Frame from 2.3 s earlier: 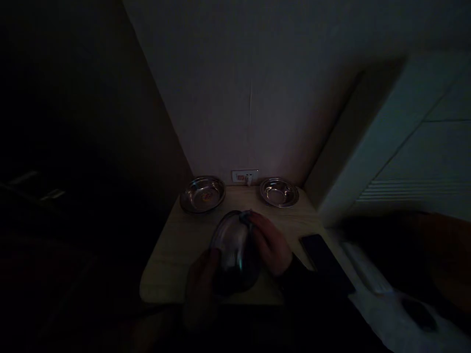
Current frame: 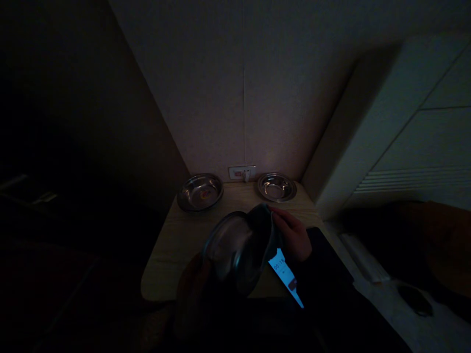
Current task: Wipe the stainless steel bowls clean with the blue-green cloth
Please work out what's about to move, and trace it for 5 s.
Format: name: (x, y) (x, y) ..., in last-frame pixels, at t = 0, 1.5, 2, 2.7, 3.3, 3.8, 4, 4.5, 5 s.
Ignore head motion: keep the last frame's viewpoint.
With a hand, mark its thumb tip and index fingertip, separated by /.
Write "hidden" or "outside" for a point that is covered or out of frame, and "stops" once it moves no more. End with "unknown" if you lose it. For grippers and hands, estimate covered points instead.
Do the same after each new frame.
deep stainless steel bowl: (231, 251) (237, 254) (239, 254) (234, 256) (233, 255) (229, 257) (235, 261) (238, 255) (240, 255)
blue-green cloth: (263, 233) (247, 224) (245, 227) (239, 227) (253, 232) (250, 231) (238, 233) (241, 229) (260, 237)
left hand: (216, 269)/(209, 263) (226, 258)/(228, 250) (229, 260)/(227, 248) (223, 260)/(223, 250) (219, 260)/(220, 249) (230, 268)/(230, 252) (232, 269)/(234, 254) (229, 274)/(233, 264) (227, 272)/(228, 257)
right hand: (272, 214)/(267, 210) (246, 255)/(234, 247) (243, 242)/(235, 240) (239, 243)/(233, 243) (250, 233)/(250, 216) (243, 262)/(227, 253) (239, 255)/(227, 248) (244, 240)/(231, 234) (258, 223)/(250, 221)

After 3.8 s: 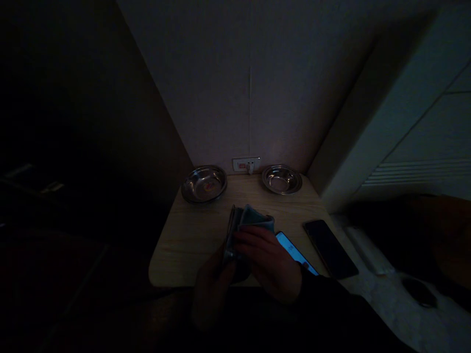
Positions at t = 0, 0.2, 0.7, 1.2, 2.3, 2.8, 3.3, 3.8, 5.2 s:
deep stainless steel bowl: (233, 247) (240, 251) (243, 246) (244, 245) (240, 244) (237, 247) (230, 249) (225, 247) (241, 246)
blue-green cloth: (255, 222) (243, 223) (245, 219) (265, 228) (254, 227) (251, 233) (246, 228) (246, 227) (252, 227)
left hand: (234, 258)/(235, 243) (237, 259)/(238, 244) (234, 263)/(237, 254) (232, 261)/(232, 247) (234, 247)/(232, 234) (234, 248)/(231, 236) (227, 248)/(230, 238) (223, 244)/(228, 231) (237, 259)/(242, 259)
right hand: (248, 252)/(232, 243) (244, 245)/(231, 238) (248, 231)/(235, 225) (262, 214)/(254, 213) (253, 243)/(244, 235) (249, 242)/(238, 237) (246, 247)/(236, 239) (245, 246)/(233, 238) (255, 245)/(241, 236)

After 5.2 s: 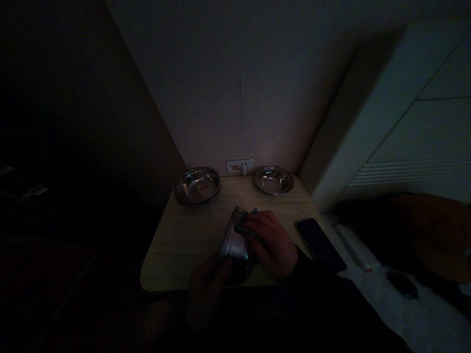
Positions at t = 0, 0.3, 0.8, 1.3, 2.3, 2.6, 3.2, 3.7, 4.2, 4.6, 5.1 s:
deep stainless steel bowl: (235, 247) (234, 250) (228, 245) (232, 258) (228, 234) (225, 235) (226, 239) (231, 240) (230, 246) stops
blue-green cloth: (246, 227) (251, 225) (248, 226) (244, 222) (258, 227) (252, 230) (244, 222) (242, 224) (241, 228) (242, 226) (248, 223)
left hand: (231, 260)/(237, 260) (233, 261)/(237, 264) (230, 259)/(235, 261) (232, 258)/(236, 258) (216, 253)/(212, 241) (214, 251)/(215, 245) (226, 248)/(229, 248) (227, 250)/(229, 249) (228, 252)/(230, 253) (224, 250)/(226, 251) (220, 252)/(221, 252)
right hand: (249, 245)/(235, 237) (247, 246)/(235, 239) (242, 249)/(230, 243) (235, 249)/(222, 246) (265, 212)/(258, 208) (257, 221)/(250, 213) (237, 243)/(225, 238) (236, 235)/(227, 232) (236, 234)/(226, 232) (235, 234)/(226, 233) (246, 217)/(239, 214)

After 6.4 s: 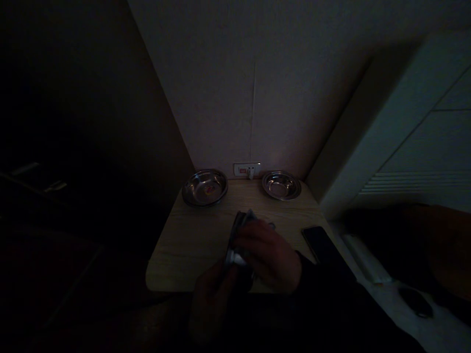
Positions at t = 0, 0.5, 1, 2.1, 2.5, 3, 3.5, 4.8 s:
deep stainless steel bowl: (237, 256) (233, 259) (238, 256) (232, 237) (229, 240) (235, 243) (229, 240) (232, 248)
blue-green cloth: (245, 223) (247, 222) (243, 230) (269, 231) (261, 234) (266, 231) (244, 234) (247, 245)
left hand: (241, 265)/(246, 266) (237, 264)/(241, 270) (237, 269)/(241, 270) (222, 260)/(222, 243) (219, 243)/(220, 239) (222, 238)/(224, 230) (230, 242)/(231, 242) (234, 251)/(235, 254)
right hand: (244, 244)/(230, 240) (242, 244)/(228, 241) (246, 241)/(231, 234) (275, 214)/(273, 213) (273, 218)/(271, 215) (266, 221)/(262, 213) (241, 250)/(226, 241) (244, 246)/(232, 238)

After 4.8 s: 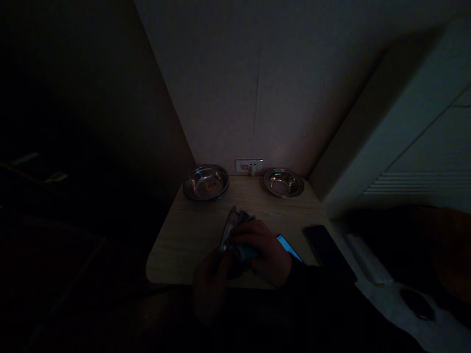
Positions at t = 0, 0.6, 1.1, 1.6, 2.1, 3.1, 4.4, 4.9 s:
deep stainless steel bowl: (230, 244) (231, 245) (236, 239) (238, 239) (229, 238) (233, 260) (240, 238) (236, 249)
blue-green cloth: (245, 242) (244, 236) (268, 216) (264, 226) (247, 230) (245, 222) (259, 223) (250, 237)
left hand: (232, 248)/(234, 250) (231, 251)/(232, 253) (226, 252)/(222, 250) (231, 256)/(228, 245) (233, 256)/(234, 244) (240, 259)/(242, 253) (235, 251)/(237, 251) (236, 254)/(241, 259)
right hand: (243, 242)/(231, 235) (243, 239)/(229, 227) (267, 204)/(263, 201) (264, 219)/(259, 211) (246, 258)/(229, 246) (242, 251)/(224, 241) (260, 231)/(251, 221) (249, 237)/(241, 227)

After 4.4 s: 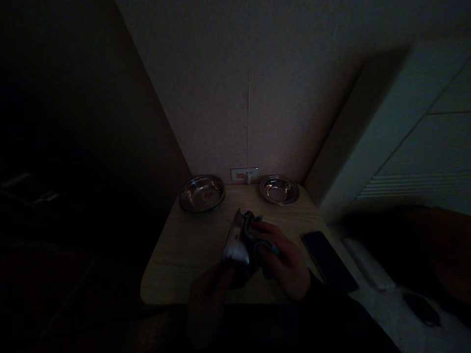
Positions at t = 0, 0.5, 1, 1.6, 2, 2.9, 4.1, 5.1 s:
deep stainless steel bowl: (238, 251) (234, 263) (231, 265) (224, 257) (229, 253) (227, 261) (219, 259) (222, 256)
blue-green cloth: (256, 235) (247, 251) (246, 255) (240, 260) (241, 229) hidden (241, 253) (237, 253)
left hand: (234, 266)/(236, 265) (235, 269)/(240, 275) (231, 270)/(234, 278) (225, 261)/(229, 268) (221, 258)/(226, 264) (194, 254)/(204, 252) (204, 248)/(209, 239) (205, 245)/(212, 237)
right hand: (258, 245)/(248, 234) (247, 251)/(238, 240) (244, 253)/(232, 244) (242, 253)/(230, 243) (240, 249)/(228, 238) unknown

